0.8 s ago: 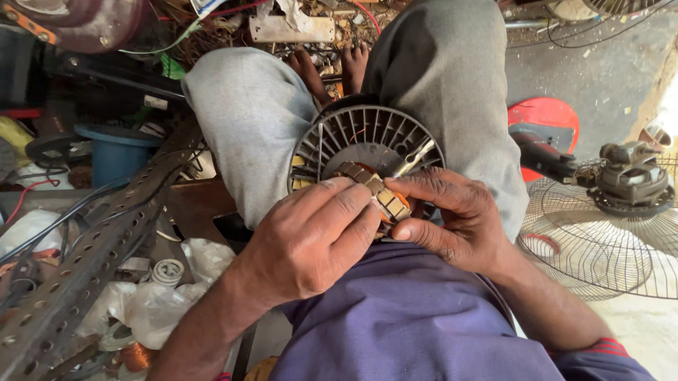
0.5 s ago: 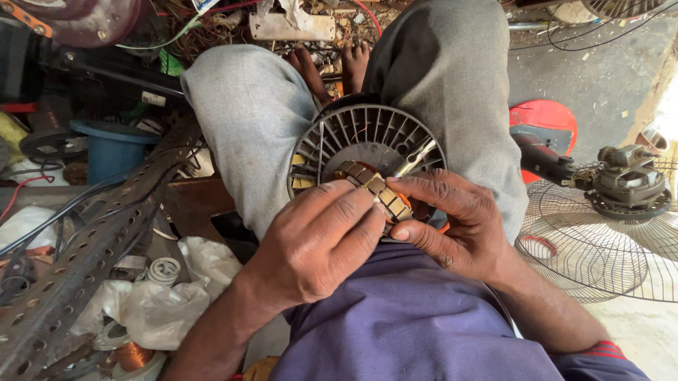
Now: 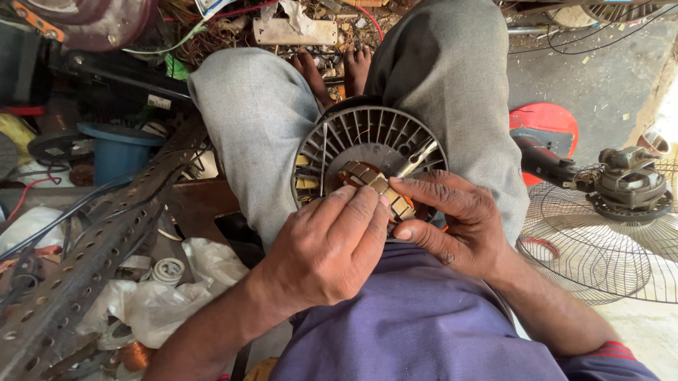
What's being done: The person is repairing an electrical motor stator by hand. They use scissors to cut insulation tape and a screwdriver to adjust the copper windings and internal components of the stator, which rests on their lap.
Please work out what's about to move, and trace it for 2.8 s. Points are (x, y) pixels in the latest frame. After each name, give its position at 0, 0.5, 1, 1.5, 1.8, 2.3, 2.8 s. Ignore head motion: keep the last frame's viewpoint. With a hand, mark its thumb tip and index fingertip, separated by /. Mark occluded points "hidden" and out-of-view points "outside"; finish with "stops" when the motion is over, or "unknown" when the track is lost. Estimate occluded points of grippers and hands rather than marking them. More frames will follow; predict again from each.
motor stator with copper windings: (375, 194) (386, 212) (385, 209) (388, 211) (391, 219) (383, 234) (387, 228)
left hand: (385, 216)/(380, 196) (374, 216)/(382, 198) (375, 198)/(376, 190) (372, 221)/(373, 205) (360, 238)/(370, 206) (355, 226)/(370, 221) (396, 253)/(387, 219)
right hand: (401, 237)/(399, 184) (403, 240)/(399, 187) (402, 237)/(397, 186) (396, 249)/(402, 189) (387, 254)/(401, 196) (399, 263)/(392, 201) (404, 264)/(407, 211)

